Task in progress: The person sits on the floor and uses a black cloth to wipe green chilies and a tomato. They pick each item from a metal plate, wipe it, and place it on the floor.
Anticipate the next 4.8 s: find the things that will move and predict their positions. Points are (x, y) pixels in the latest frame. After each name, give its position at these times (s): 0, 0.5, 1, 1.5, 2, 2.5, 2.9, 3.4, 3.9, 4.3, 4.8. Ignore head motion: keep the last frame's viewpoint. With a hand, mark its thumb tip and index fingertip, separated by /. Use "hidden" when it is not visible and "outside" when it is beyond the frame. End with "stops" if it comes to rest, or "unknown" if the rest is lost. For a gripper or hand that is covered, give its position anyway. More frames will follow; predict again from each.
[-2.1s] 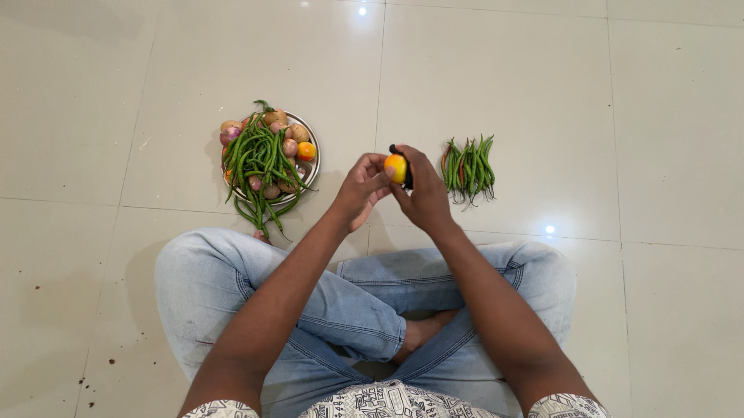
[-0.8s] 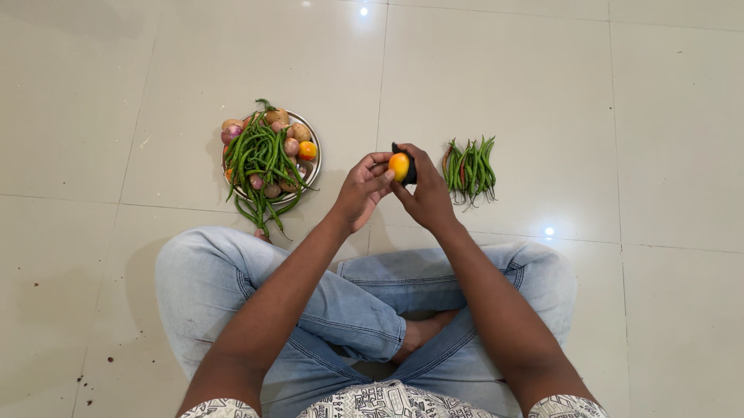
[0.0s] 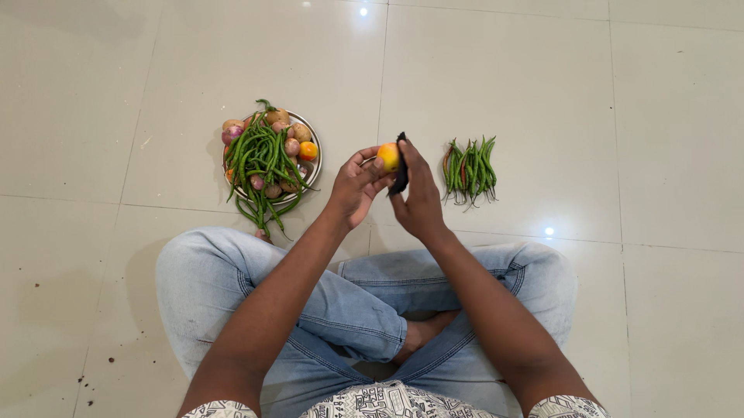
orange-yellow tomato: (388, 157) (395, 167) (398, 167) (386, 164) (392, 160) (387, 163) (395, 164) (396, 165) (371, 175) (374, 174) (377, 188)
black cloth: (400, 166) (405, 170) (411, 167) (392, 166) (426, 152) (393, 169) (405, 166) (407, 168) (417, 162) (408, 167) (397, 175)
left hand: (380, 161)/(383, 149) (392, 169)/(396, 158) (391, 167)/(398, 159) (386, 163)/(393, 153) (376, 154)/(389, 148) (390, 167)/(390, 152) (388, 166)/(389, 151) (388, 166)/(388, 145) (390, 163)/(379, 167) (396, 177)/(391, 157) (385, 165)/(390, 173)
right hand: (393, 182)/(405, 143) (398, 181)/(400, 147) (392, 182)/(405, 148) (390, 187)/(393, 145) (428, 152)/(420, 138) (390, 184)/(393, 147) (387, 183)/(405, 146) (390, 184)/(407, 144) (429, 154)/(413, 149) (419, 158)/(418, 144) (415, 160)/(404, 159)

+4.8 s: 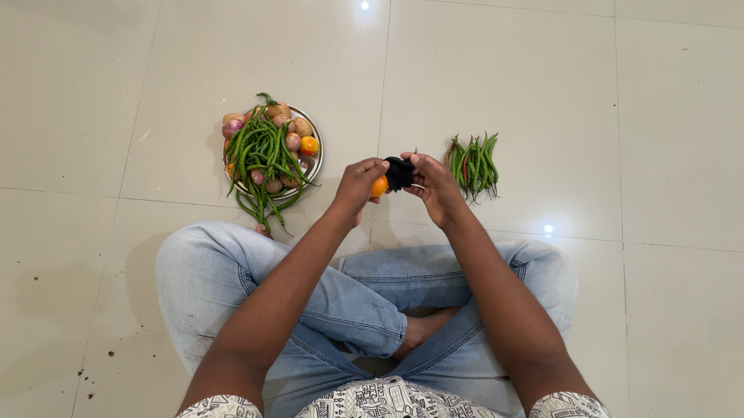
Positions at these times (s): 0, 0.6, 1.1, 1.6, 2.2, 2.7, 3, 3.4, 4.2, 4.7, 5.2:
orange-yellow tomato: (378, 186) (379, 190) (377, 195) (377, 187) (373, 180) (378, 168) (390, 164) stops
black cloth: (399, 173) (401, 183) (404, 182) (400, 175) (396, 167) (420, 159) (404, 157) (394, 150) (391, 150) (391, 154) (398, 147)
left hand: (386, 163)/(392, 171) (387, 169)/(393, 177) (393, 174)/(396, 186) (391, 171)/(394, 176) (384, 162)/(396, 159) (378, 154)/(388, 151) (386, 157)/(393, 152) (391, 162)/(387, 154) (393, 170)/(388, 159) (397, 177)/(384, 156) (400, 175)/(390, 149)
right hand: (416, 158)/(405, 158) (405, 172)/(398, 171) (423, 150)/(405, 157) (405, 178)/(414, 139) (446, 153)/(425, 151) (424, 155)/(431, 154) (409, 163)/(408, 147) (385, 183)/(397, 141) (393, 179)/(394, 147) (395, 181)/(394, 148) (392, 181)/(402, 145)

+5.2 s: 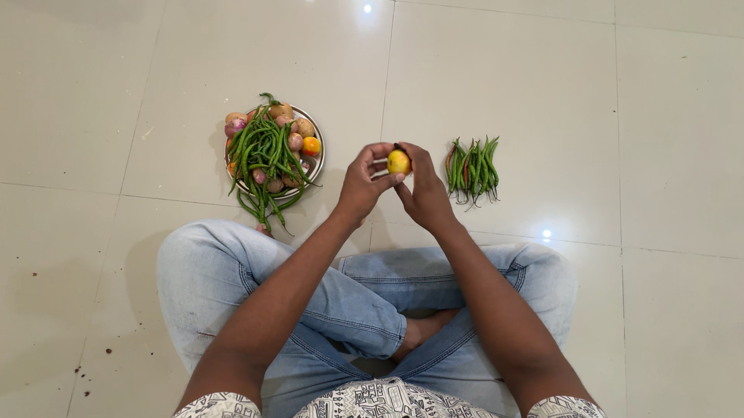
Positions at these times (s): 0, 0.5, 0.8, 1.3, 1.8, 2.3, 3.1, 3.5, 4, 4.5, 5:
left hand: (401, 175)/(392, 149) (398, 172)/(389, 149) (399, 171)/(394, 150) (397, 170)/(395, 156) (397, 175)/(391, 150) (394, 163)/(397, 160) (402, 176)/(397, 159) (390, 158)/(401, 168) (401, 181)/(394, 154) (397, 167)/(393, 153) (400, 174)/(393, 152)

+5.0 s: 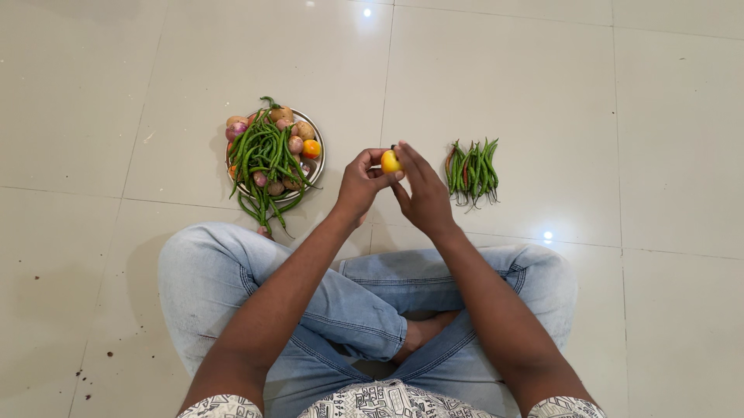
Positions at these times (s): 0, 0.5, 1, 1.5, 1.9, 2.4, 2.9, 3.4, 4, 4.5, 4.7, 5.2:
orange-yellow tomato: (391, 161) (400, 165) (396, 168) (404, 170) (405, 166) (403, 169) (396, 159) (396, 167) (404, 171) (387, 163) (385, 159) (392, 122)
black cloth: (394, 147) (402, 148) (395, 158) (401, 158) (404, 154) (402, 161) (406, 157) (396, 160) (401, 157) (395, 168) (424, 164) (446, 159)
left hand: (399, 175)/(392, 153) (398, 177)/(398, 151) (395, 164)/(397, 161) (397, 165)/(399, 164) (401, 181)/(396, 157) (404, 178)/(404, 163) (391, 165)/(390, 154) (402, 179)/(388, 159) (399, 179)/(393, 158) (391, 172)/(375, 158) (389, 171)/(376, 149) (392, 137)/(383, 115)
right hand: (393, 181)/(398, 147) (394, 183)/(406, 142) (392, 184)/(396, 149) (400, 179)/(401, 151) (396, 184)/(404, 149) (399, 186)/(401, 155) (393, 178)/(411, 141) (393, 186)/(393, 151) (395, 187)/(400, 153) (401, 178)/(399, 159) (430, 166)/(424, 156) (450, 159)/(443, 148)

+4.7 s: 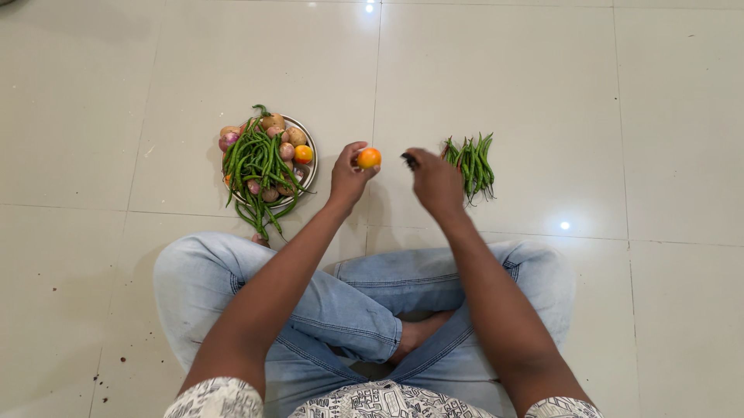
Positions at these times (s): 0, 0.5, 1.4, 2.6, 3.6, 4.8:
orange-yellow tomato: (369, 158) (377, 118) (360, 125) stops
black cloth: (409, 160) (431, 154) (423, 162) (414, 168) (375, 185) (391, 167)
long green chili: hidden hidden hidden hidden (358, 171) (405, 143)
green chili: hidden hidden hidden hidden (348, 160) (364, 168)
left hand: (378, 169)/(363, 147) (380, 134)/(369, 112) (262, 126)/(263, 125) (288, 138)/(274, 141) (357, 161)/(352, 167) (381, 176)/(374, 176)
right hand: (415, 163)/(409, 152) (435, 154)/(427, 143) (424, 160)/(416, 156) (414, 165)/(407, 161) (389, 179)/(369, 173) (393, 167)/(391, 158)

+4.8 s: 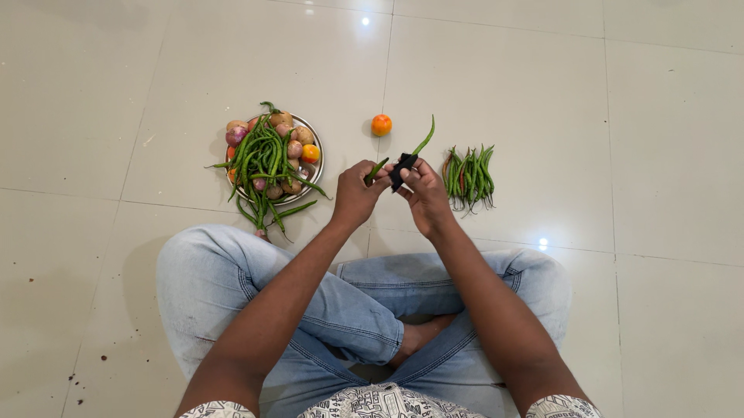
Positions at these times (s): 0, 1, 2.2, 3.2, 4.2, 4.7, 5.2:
black cloth: (402, 171) (405, 172) (418, 166) (401, 174) (413, 169) (509, 127) (549, 131)
long green chili: (417, 149) (425, 159) (419, 167) (414, 159) (423, 160) (426, 176) (464, 175)
green chili: (375, 171) (381, 176) (379, 175) (370, 172) (378, 178) (393, 188) hidden
left hand: (391, 179)/(384, 179) (392, 184)/(382, 185) (397, 192)/(393, 184) (390, 186)/(386, 182) (398, 190)/(392, 190) (410, 200)/(403, 195) (469, 192)/(452, 184)
right hand: (405, 170)/(402, 162) (403, 172)/(403, 167) (427, 159)/(418, 159) (401, 173)/(395, 170) (419, 161)/(411, 161) (523, 121)/(507, 115) (564, 126)/(550, 118)

